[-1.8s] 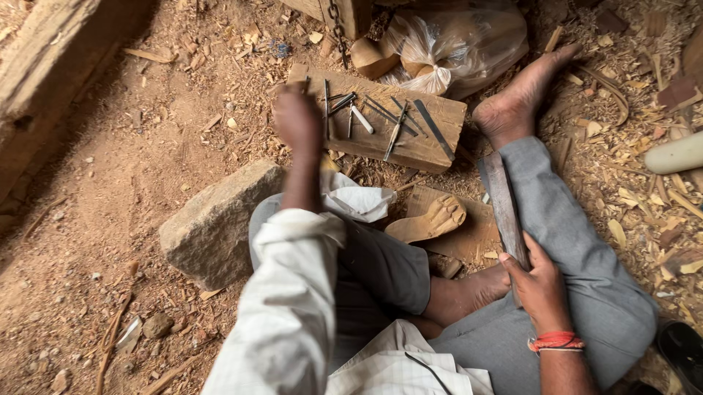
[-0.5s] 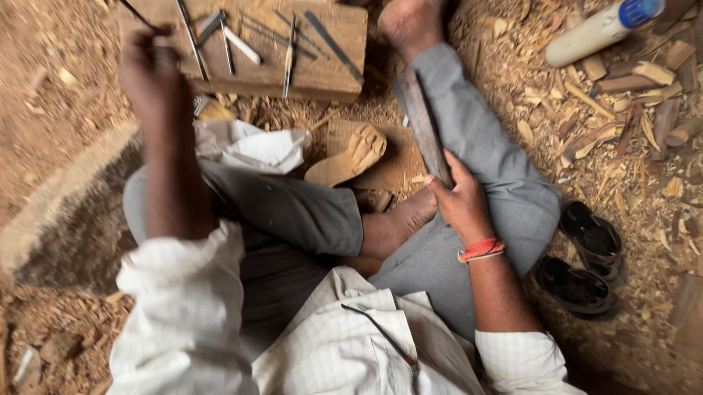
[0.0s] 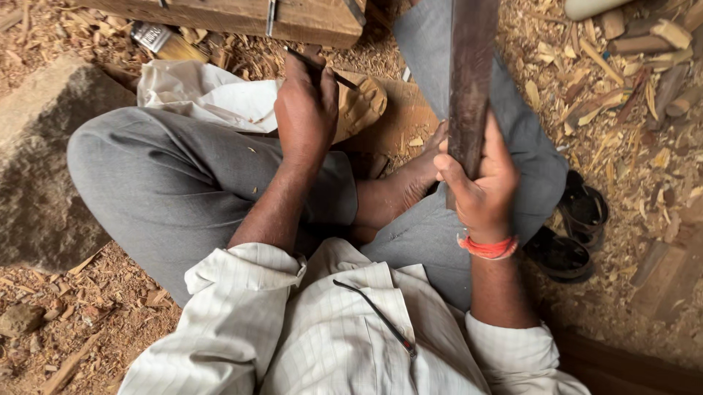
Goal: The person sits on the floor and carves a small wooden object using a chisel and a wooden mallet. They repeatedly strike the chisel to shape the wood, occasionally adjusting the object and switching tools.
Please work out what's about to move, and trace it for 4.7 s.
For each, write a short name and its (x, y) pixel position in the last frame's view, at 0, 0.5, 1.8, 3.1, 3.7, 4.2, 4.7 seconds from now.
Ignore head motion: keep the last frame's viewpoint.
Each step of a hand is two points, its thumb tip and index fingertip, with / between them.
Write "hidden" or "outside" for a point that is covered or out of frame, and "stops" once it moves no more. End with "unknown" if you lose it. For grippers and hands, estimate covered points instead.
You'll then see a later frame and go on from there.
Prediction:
dark wooden mallet: (469, 88) (343, 42) (490, 52) (537, 105) (305, 118) (295, 110) (326, 97)
thin dark metal chisel: (321, 68) hidden hidden (321, 120) hidden hidden hidden
left hand: (325, 68)/(312, 60) (347, 70)/(329, 51) (362, 57)/(367, 39) (318, 117)/(318, 111) (326, 122)/(335, 126) (332, 118)/(334, 113) (330, 109)/(335, 112)
right hand: (440, 156)/(477, 101) (402, 81)/(384, 22) (477, 87)/(499, 11) (471, 159)/(489, 126) (360, 105)/(314, 86) (343, 84)/(305, 82) (367, 83)/(336, 76)

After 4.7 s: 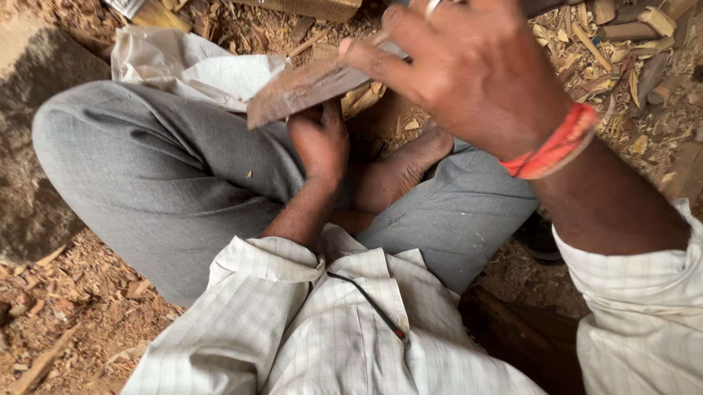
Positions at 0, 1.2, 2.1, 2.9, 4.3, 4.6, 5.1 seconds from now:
dark wooden mallet: (351, 68) (364, 33) (486, 41) (432, 114) (419, 110) stops
thin dark metal chisel: hidden (339, 69) hidden outside outside stops
wide flat metal chisel: hidden hidden hidden outside hidden (324, 44) (306, 100)
left hand: (330, 83)/(333, 87) (328, 62)/(323, 67) (372, 43)/(375, 37) outside outside (326, 27)/outside (303, 92)/(298, 86)
right hand: (400, 53)/(366, 43) (465, 34)/(418, 24) (509, 79)/(521, 31) (422, 147)/(425, 117) (408, 142)/(416, 102) (410, 145)/(418, 103) (408, 146)/(428, 100)

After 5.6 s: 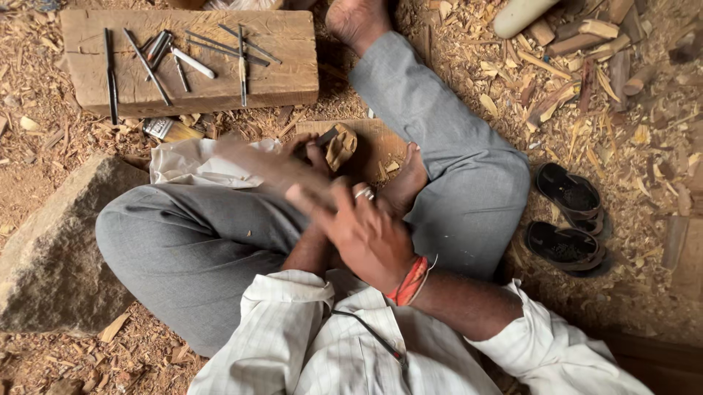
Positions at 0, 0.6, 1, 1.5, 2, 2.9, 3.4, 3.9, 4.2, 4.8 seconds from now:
dark wooden mallet: (291, 179) (282, 164) (282, 169) (246, 191) (395, 116) hidden hidden hidden (393, 149) (393, 149)
wide flat metal chisel: (323, 138) (325, 139) (327, 141) (313, 138) (321, 146) hidden hidden hidden (334, 171) (311, 148)
white chalk stick: (193, 63) (193, 63) (193, 63) (193, 63) (193, 63) (193, 63) (263, 70) (325, 76) hidden hidden
left hand: (330, 145)/(327, 138) (339, 145)/(340, 137) (336, 146)/(340, 140) (335, 145)/(342, 143) (325, 138)/(329, 132) (390, 86)/(389, 72) outside (342, 150)/(344, 150) (348, 157)/(349, 152) (320, 141)/(320, 132)
right hand: (345, 213)/(290, 188) (342, 209)/(285, 180) (337, 211)/(277, 189) (329, 211)/(276, 194) (399, 160)/(411, 120) (221, 98)/(225, 98) unknown

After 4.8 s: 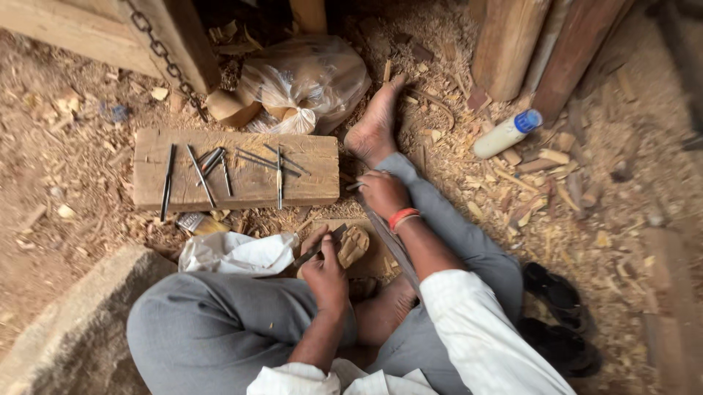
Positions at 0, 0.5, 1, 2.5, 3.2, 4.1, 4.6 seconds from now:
dark wooden mallet: (393, 250) (393, 250) hidden (304, 264) (296, 280) (312, 250) (286, 272)
wide flat metal chisel: (320, 246) (320, 253) (329, 251) (340, 234) (333, 233) (348, 229) (343, 227)
left hand: (328, 240)/(328, 232) (327, 244)/(329, 237) (341, 244)/(342, 236) (347, 228)/(347, 218) (338, 228)/(339, 218) (343, 231)/(343, 220) (348, 223)/(346, 215)
right hand: (361, 189)/(359, 182) (357, 167)/(355, 168) (284, 182)/(273, 171) (372, 311)/(332, 284) (364, 325)/(339, 295) (367, 293)/(332, 263) (365, 300)/(326, 280)

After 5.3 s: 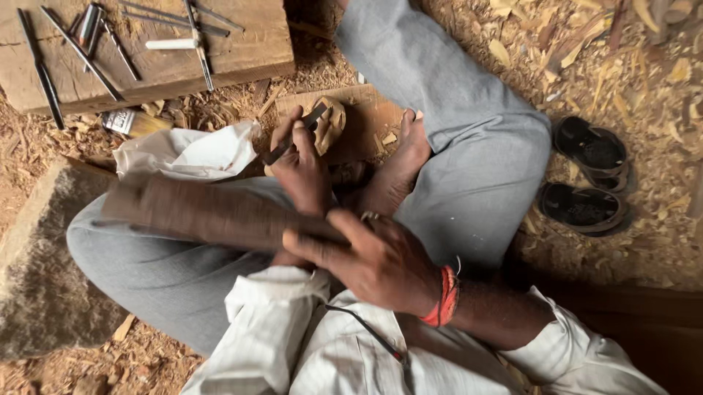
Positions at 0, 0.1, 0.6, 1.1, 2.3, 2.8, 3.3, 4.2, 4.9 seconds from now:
dark wooden mallet: (225, 216) (226, 245) (229, 240) (285, 195) (448, 83) (439, 89) (440, 83) (434, 77) (433, 96)
wide flat metal chisel: (294, 134) (304, 142) (303, 140) (310, 142) (296, 65) (343, 63) hidden hidden (282, 111)
left hand: (299, 127)/(300, 112) (304, 135)/(305, 119) (305, 135)/(303, 118) (309, 135)/(311, 117) (313, 81)/(302, 86) (342, 88)/(337, 80) (382, 83)/(383, 70) (346, 168)/(354, 149) (267, 108)/(272, 90)
right hand: (332, 251)/(292, 233) (329, 271)/(289, 256) (341, 254)/(286, 253) (349, 227)/(304, 207) (421, 108)/(451, 60) (412, 106)/(449, 59) (407, 110)/(445, 60) (411, 119)/(442, 72) (407, 116)/(442, 64)

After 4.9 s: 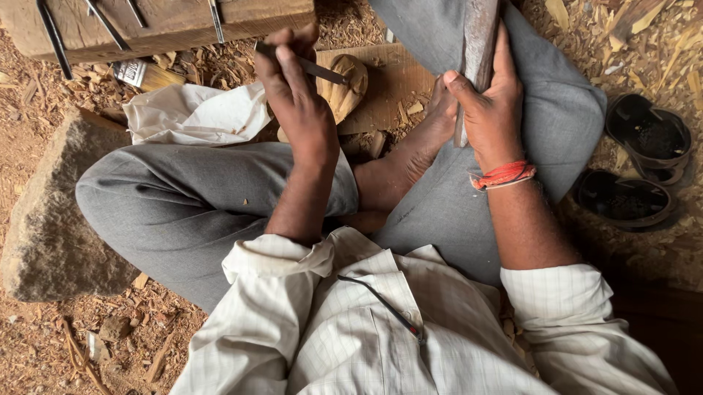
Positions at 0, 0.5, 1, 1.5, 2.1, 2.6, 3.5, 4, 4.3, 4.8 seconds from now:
dark wooden mallet: (477, 49) (380, 73) (261, 136) (264, 120) (287, 121) (301, 103) (279, 106) (315, 97) (320, 93) (262, 146)
wide flat metal chisel: (302, 64) (319, 84) (326, 86) (319, 86) (331, 84) stops
left hand: (286, 59)/(291, 38) (330, 82)/(327, 73) (334, 81)/(332, 71) (300, 96)/(327, 74) (328, 84)/(333, 69) (332, 82)/(332, 69) (348, 86)/(342, 66) (338, 86)/(333, 67) (318, 93)/(319, 79) (339, 80)/(338, 68)
right hand: (444, 73)/(493, 8) (393, 155)/(417, 88) (338, 192)/(301, 170) (358, 194)/(315, 167) (369, 197)/(327, 163) (371, 190)/(357, 156) (371, 198)/(349, 167) (373, 190)/(367, 152) (378, 192)/(377, 152) (361, 223)/(347, 191)

